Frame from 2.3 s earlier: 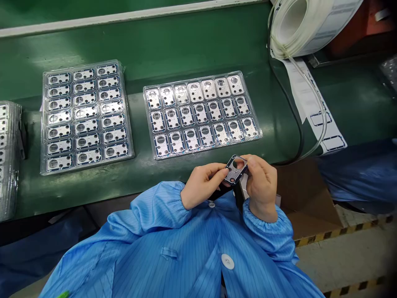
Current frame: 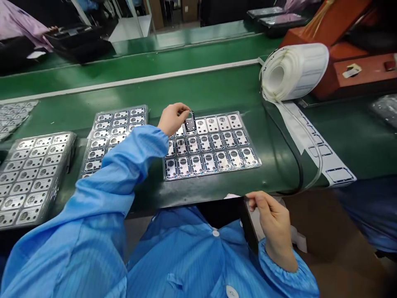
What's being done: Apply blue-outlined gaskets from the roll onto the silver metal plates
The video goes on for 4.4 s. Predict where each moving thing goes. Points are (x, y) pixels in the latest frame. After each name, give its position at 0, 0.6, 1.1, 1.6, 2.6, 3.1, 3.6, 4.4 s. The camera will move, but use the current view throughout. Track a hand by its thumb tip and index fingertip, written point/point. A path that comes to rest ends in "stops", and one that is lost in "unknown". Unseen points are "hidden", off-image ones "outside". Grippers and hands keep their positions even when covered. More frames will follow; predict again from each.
blue-outlined gasket: (339, 175) (339, 175) (331, 181) (351, 163) (351, 159) (373, 170) (367, 207) (263, 180)
white backing strip of gasket roll: (315, 145) (315, 145) (308, 145) (316, 139) (312, 133) (310, 132) (313, 142) (313, 142)
left hand: (189, 114)/(191, 115) (192, 121)/(192, 117) (279, 180)/(277, 179) (352, 179)/(334, 152) (333, 158)/(336, 154) (350, 181)/(341, 157) (281, 144)/(278, 142) (203, 130)/(200, 119)
right hand: (256, 196)/(246, 198) (334, 203)/(316, 200) (348, 181)/(338, 179) (379, 172)/(380, 154) (383, 154)/(368, 149) outside (374, 218)/(383, 213) (269, 191)/(267, 190)

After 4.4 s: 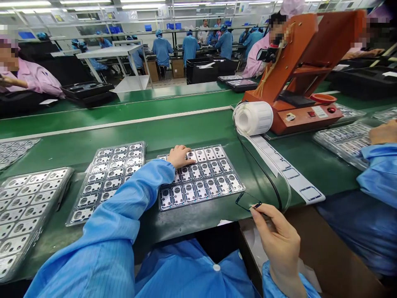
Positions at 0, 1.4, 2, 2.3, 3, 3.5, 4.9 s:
silver metal plate: (190, 156) (214, 206) (215, 206) (215, 207) (215, 206) (214, 206) (213, 203)
blue-outlined gasket: (247, 203) (217, 206) (215, 206) (215, 207) (214, 206) (214, 206) (212, 203)
left hand: (195, 160)/(192, 151) (213, 204)/(219, 206) (213, 205)/(219, 206) (213, 205)/(219, 206) (213, 205)/(219, 206) (212, 203)/(219, 205) (216, 208)/(216, 205)
right hand: (253, 213)/(252, 212) (222, 216)/(222, 216) (222, 216)/(221, 216) (222, 216)/(221, 216) (222, 215)/(219, 215) (222, 216)/(219, 215) (225, 218)/(218, 209)

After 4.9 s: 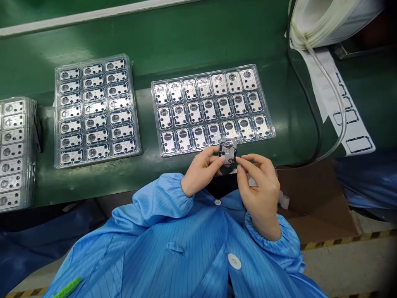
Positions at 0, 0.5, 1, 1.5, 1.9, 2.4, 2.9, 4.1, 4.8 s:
silver metal plate: (228, 151) (226, 152) (229, 153) (236, 159) (238, 161) (238, 161) (239, 166) (222, 128) (204, 81)
blue-outlined gasket: (228, 151) (226, 152) (229, 153) (236, 159) (238, 161) (238, 161) (239, 166) (222, 128) (204, 81)
left hand: (231, 157)/(229, 153) (230, 158)/(228, 155) (234, 159)/(234, 155) (240, 166)/(238, 158) (242, 168)/(241, 160) (242, 168)/(238, 158) (240, 172)/(242, 162) (225, 117)/(223, 121) (210, 71)/(208, 67)
right hand: (241, 168)/(233, 158) (241, 169)/(233, 157) (245, 162)/(243, 147) (247, 161)/(244, 152) (251, 165)/(244, 164) (240, 167)/(239, 165) (245, 162)/(241, 163) (262, 174)/(250, 166) (357, 171)/(335, 166)

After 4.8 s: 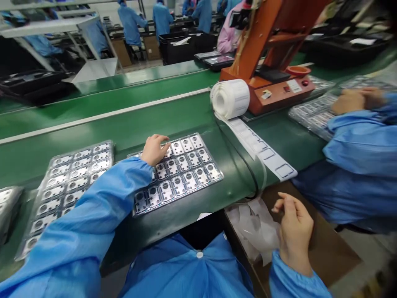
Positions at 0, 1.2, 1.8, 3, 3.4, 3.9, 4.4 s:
silver metal plate: (177, 148) (177, 148) (177, 148) (177, 148) (175, 146) (173, 143) (178, 197)
blue-outlined gasket: (285, 171) (280, 147) (273, 146) (313, 170) (265, 189) (224, 188) (222, 194)
white backing strip of gasket roll: (261, 149) (255, 136) (252, 136) (252, 140) (257, 152) stops
left hand: (169, 144)/(169, 141) (272, 154)/(271, 138) (266, 151)/(267, 144) (280, 173)/(271, 146) (197, 141)/(196, 138) (175, 147)/(174, 137) (181, 193)/(183, 193)
right hand: (287, 197)/(278, 195) (292, 152)/(288, 138) (282, 143)/(278, 138) (331, 174)/(320, 173) (278, 194)/(275, 190) (234, 196)/(230, 192) (222, 201)/(222, 199)

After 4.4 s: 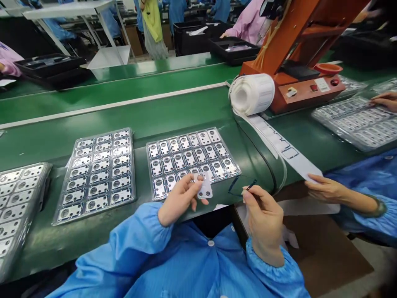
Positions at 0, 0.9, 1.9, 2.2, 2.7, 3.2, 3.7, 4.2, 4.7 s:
blue-outlined gasket: (242, 187) (209, 189) (209, 188) (209, 188) stops
left hand: (206, 181)/(204, 182) (206, 186)/(213, 189) (206, 185)/(213, 188) (206, 185)/(213, 188) (206, 185)/(212, 187) (205, 185)/(212, 188) (209, 189)/(211, 187) stops
right hand: (243, 193)/(243, 191) (214, 196)/(213, 195) (215, 195)/(214, 194) (215, 195)/(213, 194) (215, 194)/(212, 194) (215, 195)/(212, 193) (215, 195)/(211, 193) (219, 199)/(209, 190) (220, 198)/(211, 190)

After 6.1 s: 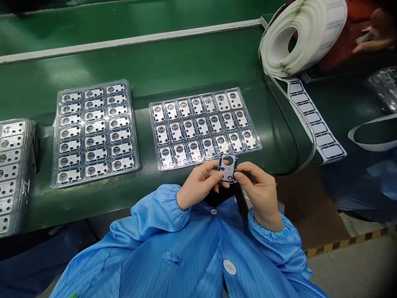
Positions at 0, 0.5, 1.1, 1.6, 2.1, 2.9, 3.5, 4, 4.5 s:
silver metal plate: (227, 167) (230, 175) (227, 187) (221, 198) (215, 114) (211, 103) (209, 97) stops
blue-outlined gasket: (227, 167) (230, 175) (227, 187) (221, 198) (215, 114) (211, 103) (209, 97) stops
white backing strip of gasket roll: (314, 122) (314, 122) (314, 122) (314, 122) (314, 122) (314, 122) (323, 138) (340, 123) (340, 120)
left hand: (231, 172)/(231, 163) (231, 180)/(237, 170) (229, 176)/(231, 179) (231, 180)/(222, 188) (218, 107)/(214, 109) (232, 108)/(226, 105) (310, 171)/(312, 162) (324, 158)/(330, 149) (327, 154)/(326, 151)
right hand: (234, 174)/(233, 173) (235, 172)/(236, 175) (237, 174)/(240, 187) (227, 183)/(234, 196) (242, 182)/(233, 189) (330, 168)/(308, 167) (339, 171)/(348, 154) (364, 160)/(356, 150) (388, 156)/(373, 147)

